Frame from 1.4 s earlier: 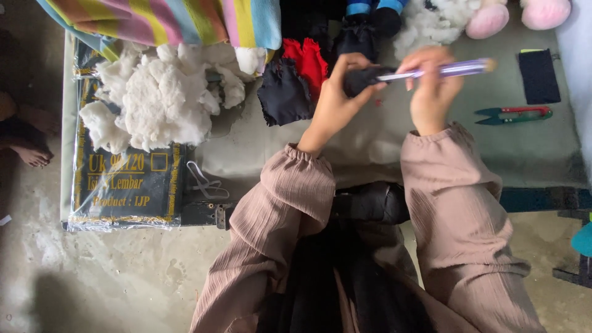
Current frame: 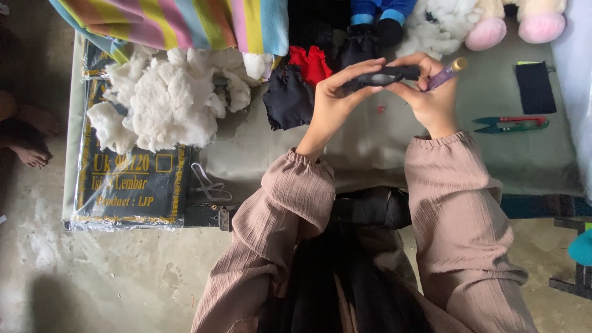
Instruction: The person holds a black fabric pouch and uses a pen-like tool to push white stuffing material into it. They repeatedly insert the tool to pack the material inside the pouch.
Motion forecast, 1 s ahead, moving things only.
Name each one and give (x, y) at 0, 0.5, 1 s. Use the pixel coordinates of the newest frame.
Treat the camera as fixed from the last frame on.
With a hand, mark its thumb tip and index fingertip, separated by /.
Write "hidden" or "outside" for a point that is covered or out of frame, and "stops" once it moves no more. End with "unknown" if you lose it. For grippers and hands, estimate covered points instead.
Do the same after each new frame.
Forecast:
black fabric pouch: (381, 76) (378, 79) (377, 89)
purple pen-like screwdriver: (442, 77) (465, 72) (461, 72)
left hand: (378, 93)/(380, 69) (379, 91)/(377, 69) (387, 102)/(385, 75)
right hand: (389, 87)/(398, 67) (469, 56)/(449, 78) (476, 59)/(445, 69)

